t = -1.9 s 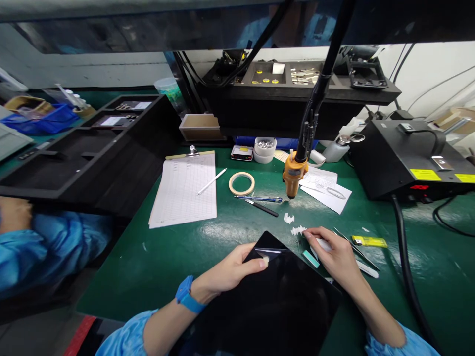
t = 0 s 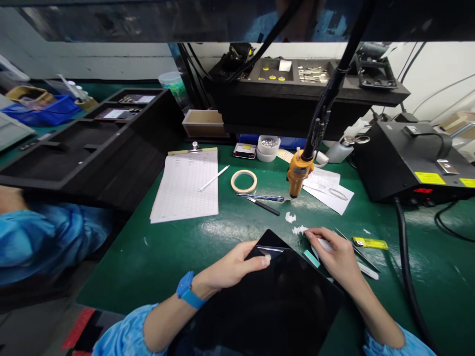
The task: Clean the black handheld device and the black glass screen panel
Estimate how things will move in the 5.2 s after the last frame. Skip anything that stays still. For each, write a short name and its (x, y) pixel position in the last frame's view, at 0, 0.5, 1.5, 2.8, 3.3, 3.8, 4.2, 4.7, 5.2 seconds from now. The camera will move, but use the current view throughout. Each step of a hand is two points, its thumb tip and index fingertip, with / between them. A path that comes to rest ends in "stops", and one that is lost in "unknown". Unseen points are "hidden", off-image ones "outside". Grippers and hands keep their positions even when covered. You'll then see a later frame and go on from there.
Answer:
black glass screen panel: (262, 305) (262, 305) (262, 305) (264, 306) (259, 321) (262, 337) outside outside outside
white cleaning wipe: (325, 246) (324, 246) (325, 246) (326, 244) (294, 274) (279, 299) (253, 294) outside hidden
left hand: (280, 261)/(271, 262) (278, 261)/(270, 262) (280, 261)/(274, 263) (280, 262)/(271, 264) (277, 289)/(264, 284) (280, 314)/(269, 301) (280, 327)/(272, 322) outside outside
right hand: (306, 232)/(303, 237) (306, 232)/(303, 237) (307, 231)/(303, 236) (310, 230)/(307, 235) (310, 256)/(315, 262) (298, 289)/(309, 290) (277, 258)/(287, 251) (298, 345)/(298, 307) (303, 354)/outside

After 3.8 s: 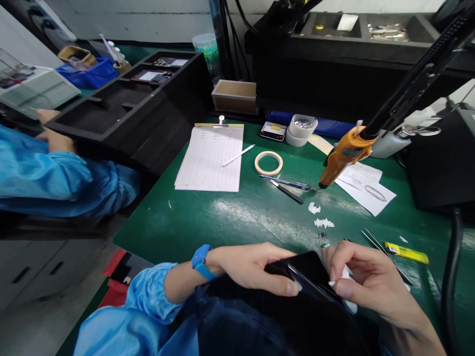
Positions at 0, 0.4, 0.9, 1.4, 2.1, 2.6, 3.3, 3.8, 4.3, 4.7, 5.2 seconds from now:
black glass screen panel: (282, 316) (278, 344) outside outside (302, 351) (313, 337) (306, 348) (290, 339) outside outside (283, 349)
white cleaning wipe: (344, 287) (319, 254) (370, 351) outside outside outside (403, 329) (351, 291) (345, 282) stops
green and white eraser: (326, 246) (326, 246) (326, 246) (326, 246) (326, 246) (326, 246) (326, 246) (326, 246) (339, 258) (359, 317) (335, 339)
left hand: (305, 300)/(291, 285) (303, 313)/(294, 305) outside/(296, 348) outside (311, 355)/(321, 334) (309, 351)/(321, 327) outside/(305, 340) (287, 343)/(293, 318) (285, 344)/(286, 331) outside/(288, 349) (284, 351)/(284, 341)
right hand: (338, 281)/(340, 286) (312, 244)/(316, 241) (328, 336)/(325, 299) (341, 349)/outside (367, 334)/outside outside (356, 303)/(353, 298) (336, 272)/(336, 261) (340, 269)/(333, 259) (351, 329)/(364, 329) outside/(343, 321)

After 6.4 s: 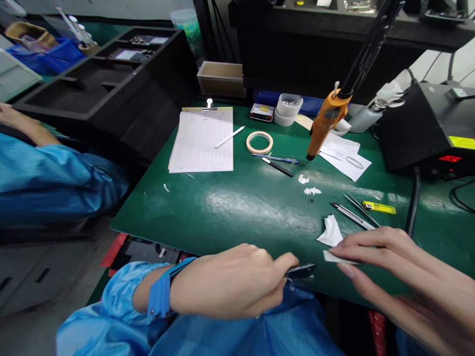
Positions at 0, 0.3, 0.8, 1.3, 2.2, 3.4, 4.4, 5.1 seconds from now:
black glass screen panel: (289, 277) (290, 276) (276, 320) (269, 317) (272, 309) (293, 286) (301, 292) (266, 305)
white cleaning wipe: (330, 231) (330, 231) (330, 231) (330, 231) (330, 231) (341, 277) (352, 283) (349, 269)
green and white eraser: (338, 257) (345, 257) (350, 259) (342, 282) (330, 255) (293, 223) stops
left hand: (283, 283)/(283, 279) (283, 284)/(287, 275) (282, 312)/(299, 292) (279, 309)/(283, 296) (277, 293)/(269, 280) (293, 290)/(296, 279) (299, 299)/(307, 287) (289, 288)/(277, 275)
right hand: (342, 260)/(329, 257) (350, 259)/(339, 256) (346, 260)/(335, 250) (329, 274)/(316, 261) (321, 247)/(317, 245) (334, 267)/(328, 261) (349, 291)/(346, 286) (329, 263)/(333, 262)

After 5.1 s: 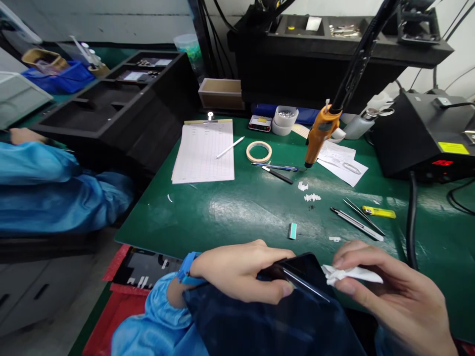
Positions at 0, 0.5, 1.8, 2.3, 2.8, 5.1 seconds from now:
black glass screen panel: (271, 314) (272, 319) (268, 317) (288, 266) (323, 289) (321, 272)
white cleaning wipe: (349, 275) (325, 244) (320, 234) (331, 222) stops
left hand: (293, 296)/(280, 284) (297, 304)/(286, 290) (289, 303)/(280, 291) (285, 233)/(282, 232) (312, 245)/(294, 248) (303, 280)/(294, 257)
right hand: (330, 269)/(334, 269) (314, 239)/(321, 244) (309, 227)/(307, 234) (353, 226)/(335, 224) (343, 239)/(338, 231) unknown

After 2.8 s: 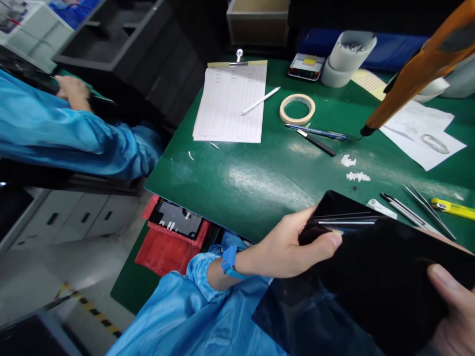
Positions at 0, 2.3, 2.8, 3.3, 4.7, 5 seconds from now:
black glass screen panel: (367, 292) (375, 275) (390, 280) (410, 340) (298, 308) (305, 319)
white cleaning wipe: (381, 209) (381, 209) (381, 209) (381, 209) (323, 251) (308, 229)
left hand: (372, 241)/(333, 235) (342, 275)/(332, 245) (353, 309)/(340, 257) outside/(374, 314) (289, 320)/(302, 266) (294, 333)/(314, 271)

